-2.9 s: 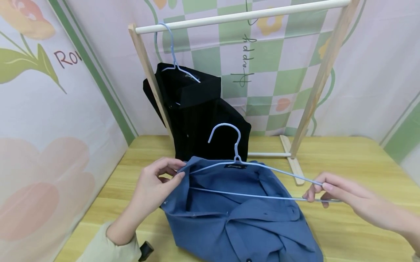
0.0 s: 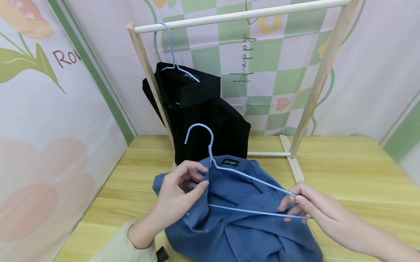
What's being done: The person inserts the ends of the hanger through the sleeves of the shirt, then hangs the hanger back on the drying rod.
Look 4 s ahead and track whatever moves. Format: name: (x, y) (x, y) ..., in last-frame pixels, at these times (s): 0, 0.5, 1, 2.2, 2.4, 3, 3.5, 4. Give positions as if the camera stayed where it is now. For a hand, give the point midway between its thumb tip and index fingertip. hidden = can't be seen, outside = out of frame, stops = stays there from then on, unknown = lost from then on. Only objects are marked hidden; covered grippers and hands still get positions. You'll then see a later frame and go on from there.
light blue wire hanger: (213, 164) (211, 166) (210, 167) (195, 172) (196, 172) (193, 170) stops
left hand: (215, 178) (222, 184) (211, 176) (209, 173) (209, 173) (204, 172) stops
right hand: (300, 200) (293, 196) (288, 194) (281, 190) (283, 189) (305, 189) (292, 204) (306, 186)

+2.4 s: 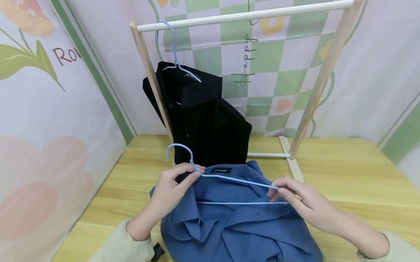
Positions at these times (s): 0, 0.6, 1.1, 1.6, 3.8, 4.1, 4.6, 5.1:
light blue wire hanger: (197, 172) (194, 171) (195, 170) (193, 170) (205, 169) (211, 170) (209, 165) (211, 166)
blue button-up shirt: (236, 218) (235, 217) (236, 218) (237, 216) (249, 214) stops
left hand: (210, 173) (205, 172) (206, 171) (204, 171) (216, 170) (223, 172) (219, 169) (223, 167)
right hand: (284, 190) (305, 190) (292, 205) (306, 187) (351, 180) (338, 188) (316, 199) (286, 207)

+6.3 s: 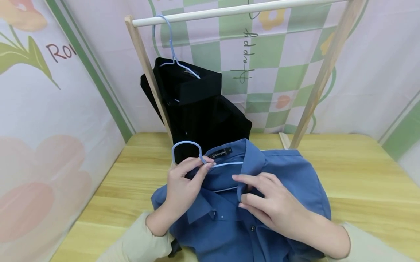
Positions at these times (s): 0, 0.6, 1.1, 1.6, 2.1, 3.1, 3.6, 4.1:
light blue wire hanger: (207, 164) (208, 160) (212, 157) (211, 153) (211, 157) (221, 168) (237, 158) (256, 149)
blue button-up shirt: (244, 211) (244, 211) (245, 212) (246, 211) (246, 213) (248, 215) (254, 214) (261, 207)
left hand: (222, 165) (222, 161) (226, 158) (225, 154) (225, 158) (229, 166) (218, 165) (214, 164)
right hand: (251, 206) (255, 199) (246, 196) (249, 201) (260, 203) (278, 172) (292, 168) (309, 163)

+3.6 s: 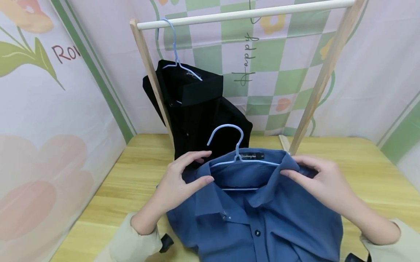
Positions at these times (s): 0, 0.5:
light blue wire hanger: (238, 159) (257, 150)
blue button-up shirt: (255, 214) (261, 208)
right hand: (292, 169) (309, 164)

